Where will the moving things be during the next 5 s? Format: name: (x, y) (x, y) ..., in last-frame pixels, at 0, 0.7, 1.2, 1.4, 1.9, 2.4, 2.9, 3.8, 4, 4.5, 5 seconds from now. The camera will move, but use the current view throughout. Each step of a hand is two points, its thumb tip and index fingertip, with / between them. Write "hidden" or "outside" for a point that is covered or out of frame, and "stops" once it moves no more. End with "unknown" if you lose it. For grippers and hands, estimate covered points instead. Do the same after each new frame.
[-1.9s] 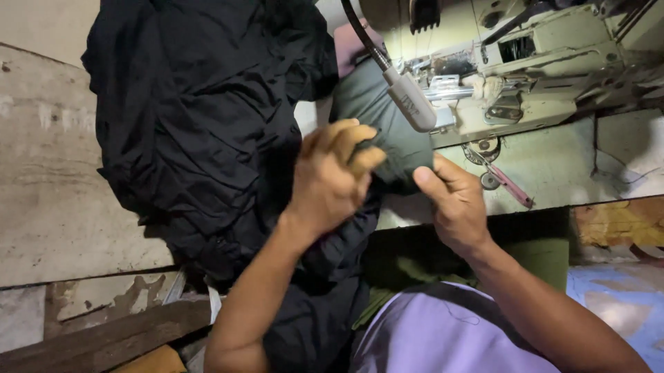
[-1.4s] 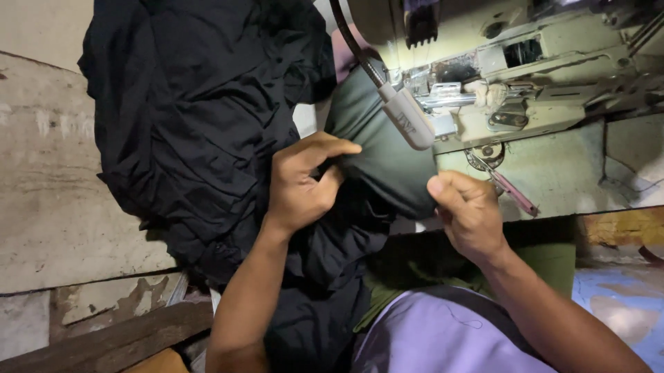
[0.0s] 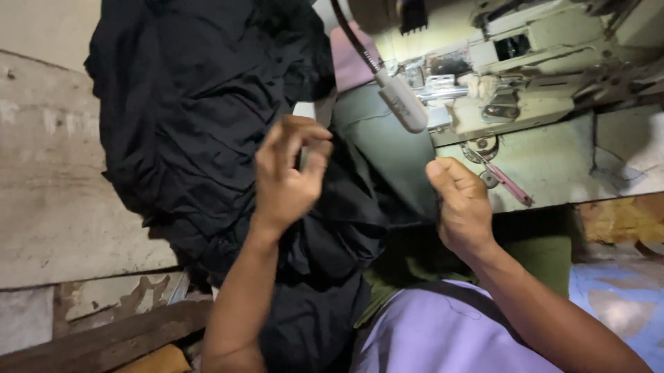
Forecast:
black fabric garment: (358, 197) (353, 196) (347, 198) (353, 200) (353, 200) (348, 202) (358, 211) (362, 208) (362, 208) stops
left hand: (323, 138)/(326, 138) (415, 346)/(507, 353) unknown
right hand: (435, 164)/(426, 174) (433, 162)/(435, 169) (432, 161)/(433, 163) (440, 160)/(440, 163) (439, 162)/(434, 153) (426, 168)/(421, 189) (422, 173)/(405, 177) (417, 139)/(402, 129) (407, 141)/(393, 135) (434, 148)/(427, 129) (425, 163)/(412, 143)

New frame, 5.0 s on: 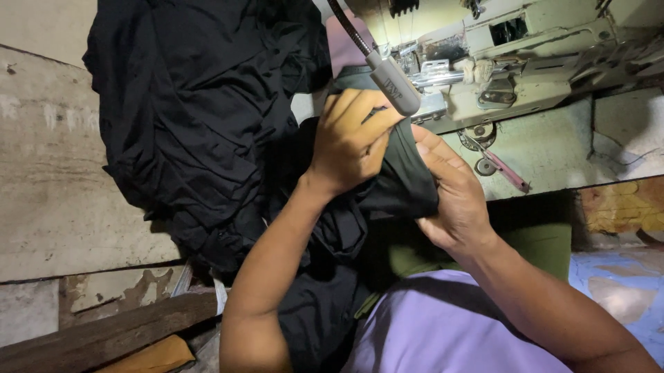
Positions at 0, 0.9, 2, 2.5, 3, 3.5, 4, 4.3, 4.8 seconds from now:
left hand: (390, 119)/(398, 118) (379, 106)/(396, 119) (375, 103)/(388, 111) (368, 109)/(392, 113) (366, 112)/(392, 112) (378, 113)/(394, 112) (390, 123)/(392, 116) (399, 125)/(399, 121) (387, 110)/(391, 109)
right hand: (420, 149)/(408, 130) (418, 149)/(404, 131) (423, 157)/(405, 153) (432, 153)/(420, 166) (435, 152)/(422, 167) (425, 162)/(410, 163) (414, 158)/(402, 152) (428, 150)/(424, 123) (413, 156)/(416, 121)

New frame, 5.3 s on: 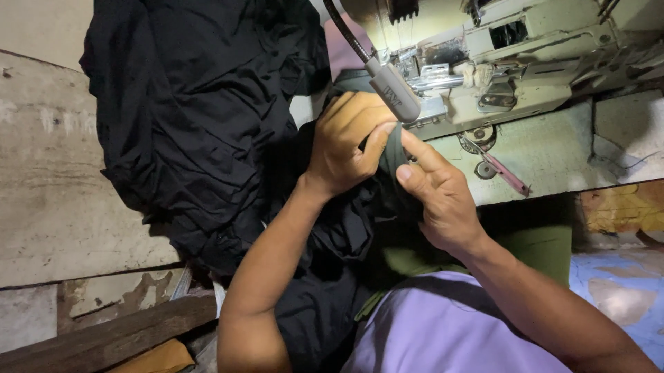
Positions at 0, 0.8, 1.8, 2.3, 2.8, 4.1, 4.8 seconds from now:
right hand: (405, 171)/(402, 138) (417, 162)/(404, 149) (418, 169)/(420, 143) (430, 166)/(432, 134) (426, 168)/(410, 155) (423, 166)/(421, 130) (409, 168)/(400, 135)

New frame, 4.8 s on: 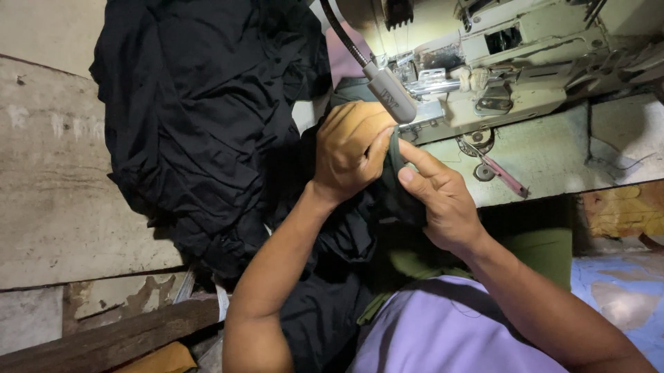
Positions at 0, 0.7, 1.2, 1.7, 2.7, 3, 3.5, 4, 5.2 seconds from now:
black fabric garment: (365, 203) (363, 203) (363, 206) (365, 209) (367, 206) (366, 206) (361, 207) (363, 210) (354, 195)
left hand: (389, 125)/(392, 123) (384, 129)/(400, 118) (384, 128)/(400, 120) (395, 126)/(403, 116) (390, 126)/(400, 115) (388, 129)/(398, 113) (391, 142)/(404, 118) (400, 132)/(402, 111) (361, 113)/(370, 104)
right hand: (407, 169)/(399, 138) (422, 173)/(412, 146) (427, 172)/(421, 187) (429, 171)/(424, 190) (429, 172)/(422, 190) (429, 173)/(421, 190) (426, 180)/(416, 195) (423, 181)/(412, 192) (420, 167)/(430, 191)

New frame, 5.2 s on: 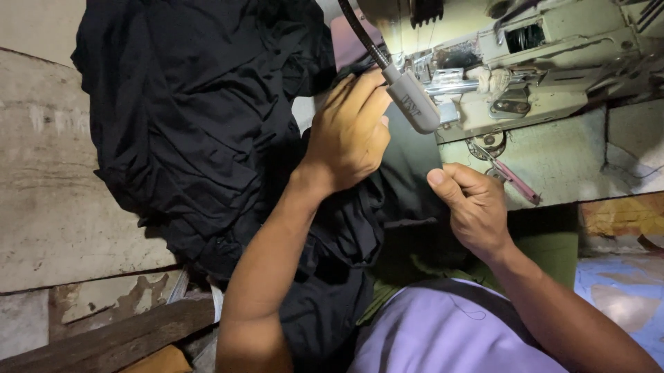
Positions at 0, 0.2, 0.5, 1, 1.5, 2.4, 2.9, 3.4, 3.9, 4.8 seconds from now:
black fabric garment: (363, 202) (360, 197) (353, 186) (358, 169) (356, 198) (357, 197) (367, 189) (352, 206) (350, 194) (366, 196)
left hand: (374, 115)/(384, 106) (368, 102)/(386, 94) (360, 79)/(384, 44) (371, 160)/(336, 113) (326, 185)/(333, 172) (336, 179)/(329, 189) (356, 175)/(327, 143) (299, 210)/(323, 179) (304, 178)/(315, 160) (359, 175)/(344, 133)
right hand: (433, 173)/(443, 198) (431, 163)/(445, 191) (421, 140)/(445, 171) (428, 150)/(429, 163) (435, 167)/(433, 182) (435, 175)/(432, 194) (433, 142)/(427, 165) (435, 189)/(421, 198) (446, 169)/(431, 172) (432, 172)/(421, 189)

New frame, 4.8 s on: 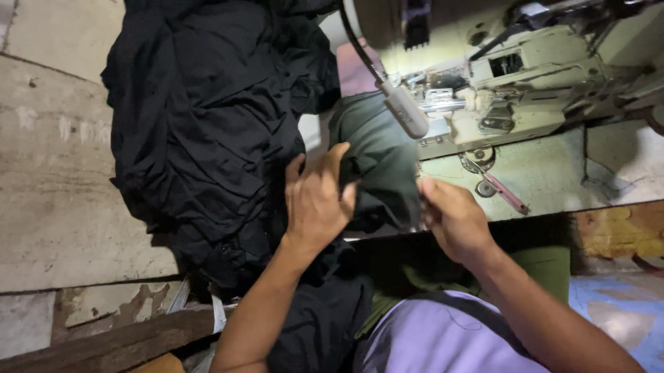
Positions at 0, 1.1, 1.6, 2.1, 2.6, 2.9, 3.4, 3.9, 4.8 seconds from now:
black fabric garment: (363, 202) (355, 208) (376, 221) (374, 222) (375, 222) (376, 218) (374, 221) (377, 219) (353, 199)
left hand: (357, 183)/(344, 144) (341, 164)/(335, 152) (389, 153)/(402, 140) (385, 149)/(398, 140) (384, 150)/(397, 141) (384, 152)/(396, 141) (385, 154)/(403, 140) (398, 156)/(411, 135) (369, 111)/(380, 87)
right hand: (424, 182)/(414, 198) (422, 184)/(415, 177) (415, 197)/(404, 200) (422, 201)/(412, 210) (424, 194)/(417, 199) (419, 196)/(414, 201) (421, 197)/(412, 196) (432, 202)/(424, 210) (428, 154)/(422, 166)

